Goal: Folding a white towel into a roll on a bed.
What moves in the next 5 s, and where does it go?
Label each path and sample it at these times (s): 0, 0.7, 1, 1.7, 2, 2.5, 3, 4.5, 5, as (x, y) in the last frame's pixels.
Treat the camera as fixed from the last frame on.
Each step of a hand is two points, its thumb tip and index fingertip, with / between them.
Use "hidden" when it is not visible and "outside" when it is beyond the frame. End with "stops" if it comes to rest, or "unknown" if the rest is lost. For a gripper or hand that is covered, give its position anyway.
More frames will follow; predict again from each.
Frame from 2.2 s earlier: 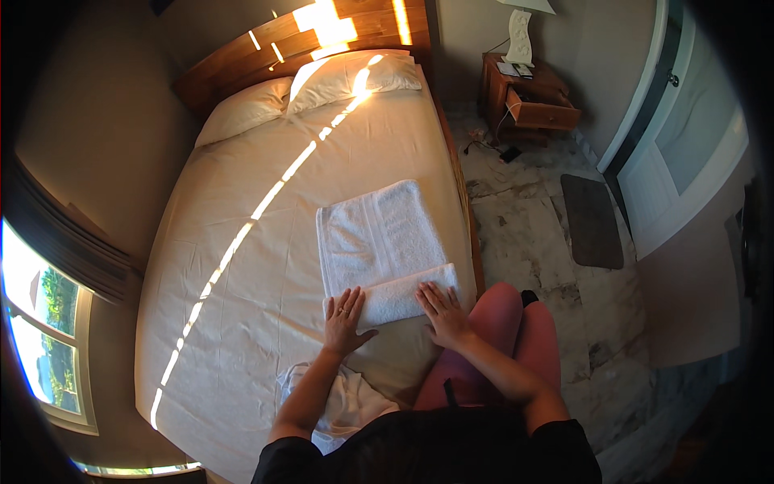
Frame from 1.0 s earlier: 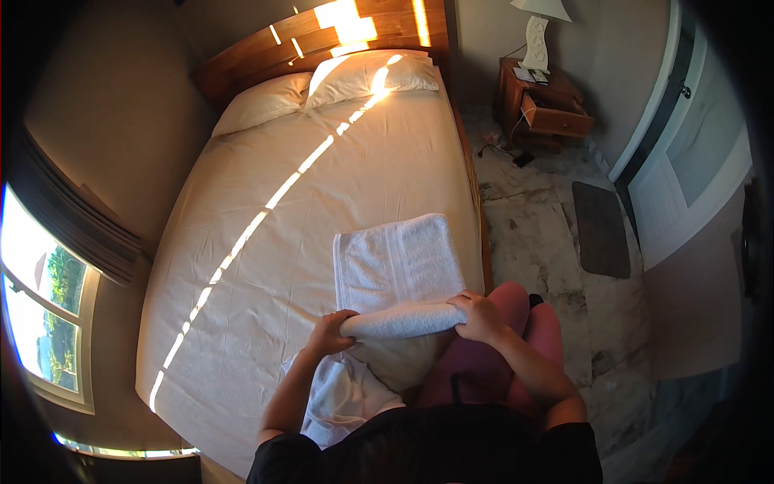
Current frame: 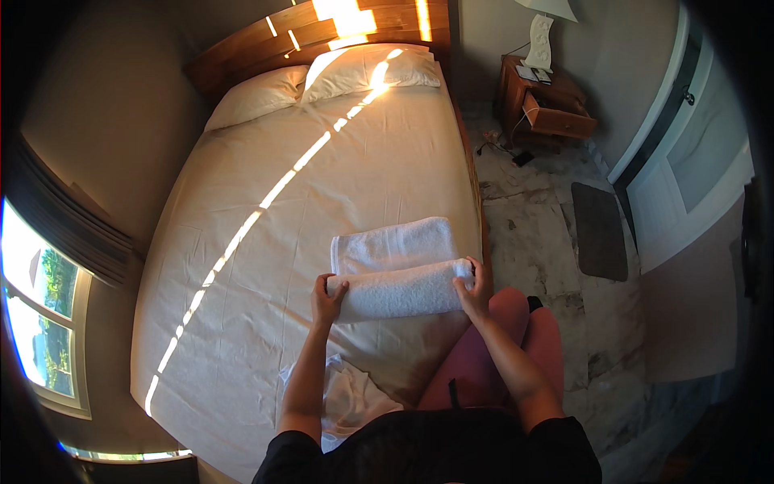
white terry towel: (397, 275) (397, 277) (402, 276) (398, 275) (396, 273) (399, 271) (403, 294) (412, 272) (360, 280)
left hand: (345, 282)/(333, 278) (343, 283)/(334, 282) (403, 297)/(403, 275) (374, 287)/(368, 268) (355, 295)/(341, 271) (351, 306)/(362, 279) (347, 292)/(345, 276) (350, 268)/(337, 271) (274, 312)/(296, 291)
right hand: (458, 279)/(470, 258) (456, 279)/(459, 277) (459, 278)/(469, 270) (414, 302)/(419, 271) (436, 312)/(441, 271) (455, 289)/(445, 271) (462, 282)/(464, 261) (455, 259)/(474, 242) (426, 274)/(420, 264)

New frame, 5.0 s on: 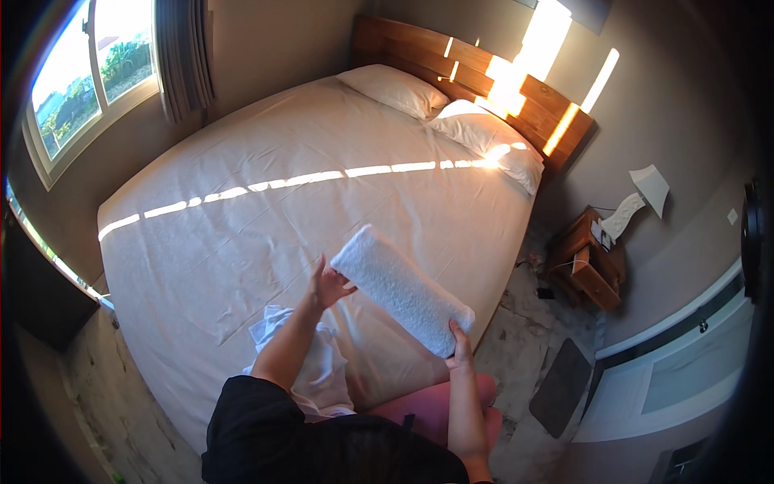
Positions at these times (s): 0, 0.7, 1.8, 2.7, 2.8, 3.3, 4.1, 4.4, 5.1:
white terry towel: (402, 289) (349, 286) (293, 183) (369, 279) (366, 281) (363, 283) (354, 281) (354, 281) (376, 298)
left hand: (316, 257)/(347, 257) (300, 283)/(302, 275) (262, 193)/(260, 194) (343, 299)/(354, 274) (369, 278)/(366, 241) (371, 252)/(366, 255) (374, 311)/(386, 274) (361, 305)/(383, 274) (349, 290)/(371, 293)
right hand: (450, 322)/(447, 313) (400, 291)/(409, 273) (391, 311)/(391, 306) (400, 291)/(387, 295) (400, 282)/(396, 291) (375, 275)/(390, 257) (403, 262)/(409, 266) (405, 262)/(408, 265) (423, 261)/(413, 258)

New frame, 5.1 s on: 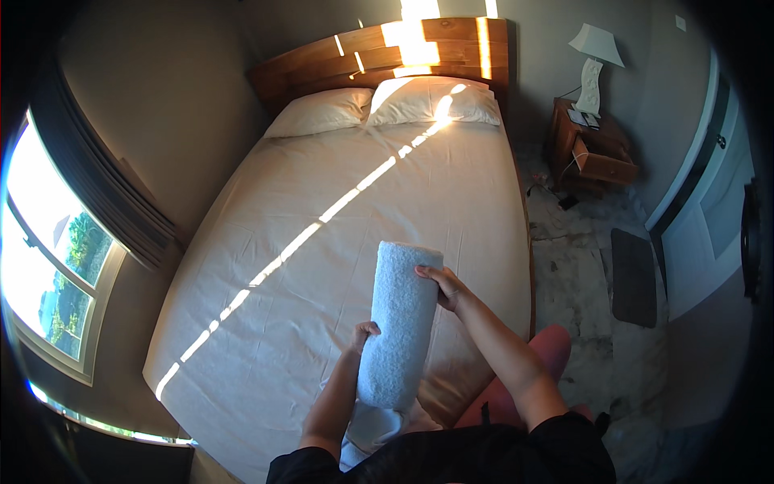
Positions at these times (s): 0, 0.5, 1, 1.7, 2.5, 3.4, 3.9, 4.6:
white terry towel: (400, 324) (410, 300) (420, 316) (423, 321) (426, 319) (298, 270) (284, 264) (279, 255)
left hand: (373, 331)/(395, 320) (336, 334)/(367, 324) (373, 336)/(370, 329) (359, 319)/(362, 323) (424, 317)/(415, 296) (290, 279)/(281, 264) (273, 258)/(270, 259) (290, 249)/(279, 232)
right hand: (418, 268)/(411, 267) (461, 272)/(454, 267) (470, 271)/(471, 273) (470, 285)/(467, 287) (469, 291)/(469, 288) (408, 339)/(408, 314) (409, 355)/(408, 324) unknown

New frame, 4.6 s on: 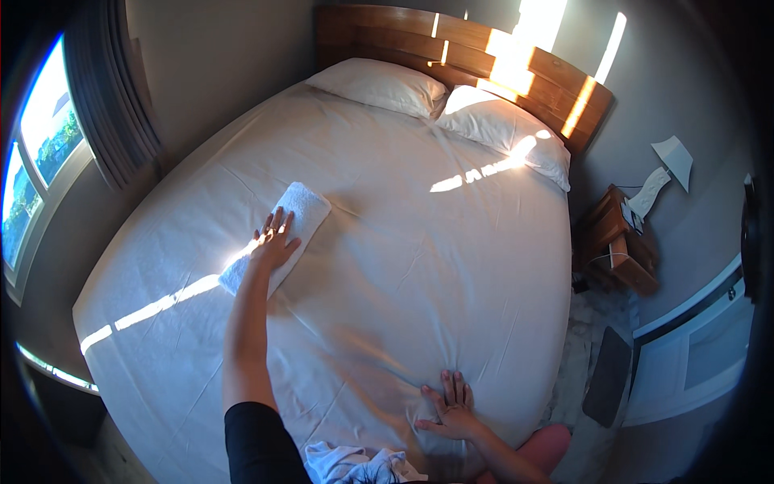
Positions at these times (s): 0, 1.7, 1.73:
white terry towel: (278, 240) (338, 288) (338, 288)
crumpled white garment: (366, 467) (461, 360) (465, 363)
left hand: (298, 242)/(291, 213) (437, 436)/(415, 407) (440, 430)/(412, 401)

